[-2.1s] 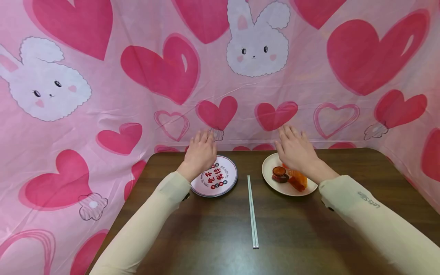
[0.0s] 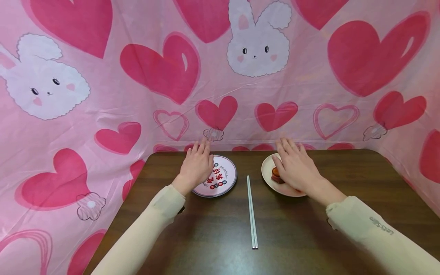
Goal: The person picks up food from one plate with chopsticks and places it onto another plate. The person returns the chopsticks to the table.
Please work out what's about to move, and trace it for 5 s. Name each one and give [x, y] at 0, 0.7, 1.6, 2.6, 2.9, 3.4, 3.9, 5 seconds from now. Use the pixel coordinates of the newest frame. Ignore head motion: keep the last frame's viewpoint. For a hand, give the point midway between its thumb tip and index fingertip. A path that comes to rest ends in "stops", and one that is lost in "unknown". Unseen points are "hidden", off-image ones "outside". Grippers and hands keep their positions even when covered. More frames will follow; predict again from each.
left hand: [211, 150] [208, 154] [207, 159] [201, 164] [200, 164] [197, 163] [192, 165] [188, 172]
right hand: [276, 151] [272, 157] [265, 169] [255, 189] [253, 194] [249, 201] [248, 204] [254, 211]

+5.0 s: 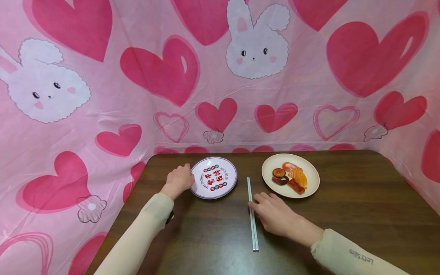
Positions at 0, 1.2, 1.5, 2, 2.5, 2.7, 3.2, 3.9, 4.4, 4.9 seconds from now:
right hand: [254, 213] [253, 217] [255, 218] [254, 218] [253, 219] [253, 219] [253, 222] [251, 225] [249, 227] [246, 227]

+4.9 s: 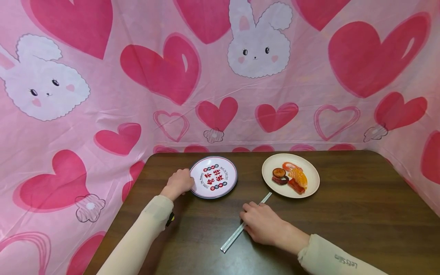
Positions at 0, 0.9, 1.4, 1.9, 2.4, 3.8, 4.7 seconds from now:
right hand: [246, 227] [244, 231] [240, 235] stops

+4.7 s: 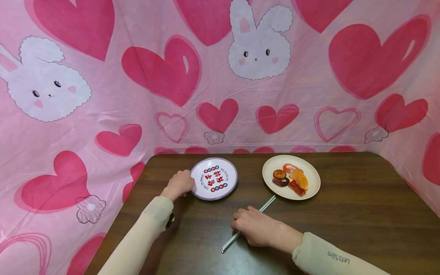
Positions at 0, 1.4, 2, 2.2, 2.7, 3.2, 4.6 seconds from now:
pair of pale green chopsticks: [250, 222] [252, 223] [252, 217] [252, 215] [254, 213] [257, 210] [274, 203]
right hand: [239, 237] [239, 233] [239, 223] [239, 220] [243, 217] [250, 211] [274, 203]

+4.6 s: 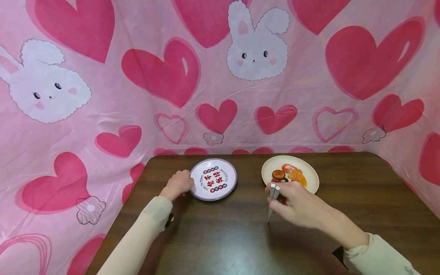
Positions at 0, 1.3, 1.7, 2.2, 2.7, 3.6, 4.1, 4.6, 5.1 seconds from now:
pair of pale green chopsticks: [272, 202] [276, 207] [277, 204] [276, 210] [277, 211] stops
right hand: [273, 202] [264, 206] [266, 204] [265, 208] [266, 208] [267, 214] stops

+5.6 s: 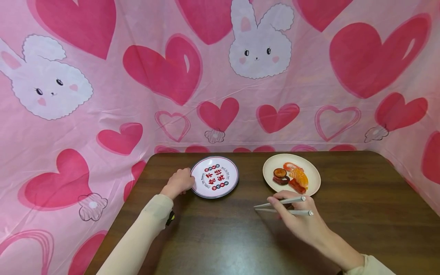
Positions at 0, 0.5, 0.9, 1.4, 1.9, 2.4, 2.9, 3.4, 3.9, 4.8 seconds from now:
pair of pale green chopsticks: [283, 207] [285, 203] [284, 201] [288, 202] [292, 197] [295, 197] [294, 195] [299, 193] [307, 187] [318, 180]
right hand: [270, 204] [275, 196] [277, 195] [280, 196] [284, 192] [287, 192] [286, 192] [291, 188] [300, 181] [312, 173]

